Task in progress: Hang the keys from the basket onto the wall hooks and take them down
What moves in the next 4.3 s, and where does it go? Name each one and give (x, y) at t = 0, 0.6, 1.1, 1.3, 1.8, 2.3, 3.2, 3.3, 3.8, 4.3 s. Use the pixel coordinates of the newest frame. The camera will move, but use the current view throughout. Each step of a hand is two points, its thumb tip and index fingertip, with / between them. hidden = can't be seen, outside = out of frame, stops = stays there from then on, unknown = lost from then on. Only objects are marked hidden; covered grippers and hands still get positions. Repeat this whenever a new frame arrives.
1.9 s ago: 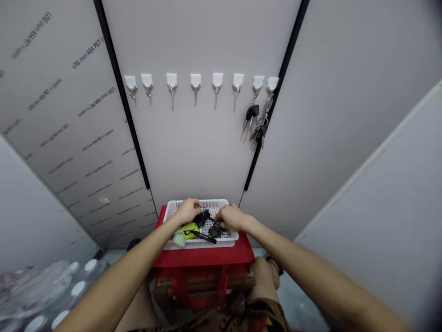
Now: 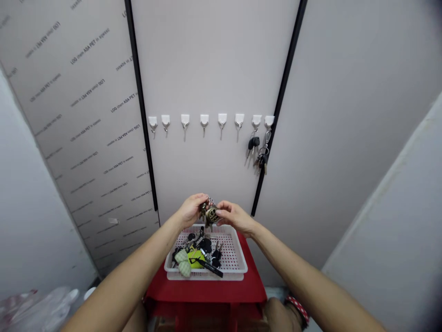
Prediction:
key bunch with brass-colored charms: (209, 212) (215, 210) (208, 209) (216, 211) (217, 200) (242, 149) (235, 152) stops
left hand: (211, 198)/(209, 203) (213, 200)/(209, 202) (213, 199)/(213, 196) (211, 199)/(213, 194) (214, 187)/(214, 185) (234, 156)/(239, 145) (192, 225)/(195, 219) (190, 234)/(193, 229) (197, 254)/(201, 251) (200, 262)/(205, 260)
right hand: (217, 213)/(217, 210) (222, 203)/(224, 202) (213, 205)/(210, 204) (214, 199)/(216, 203) (221, 191)/(221, 193) (242, 131)/(241, 131) (215, 225)/(211, 225) (207, 240)/(204, 243) (207, 259)/(204, 261) (202, 231)/(207, 242)

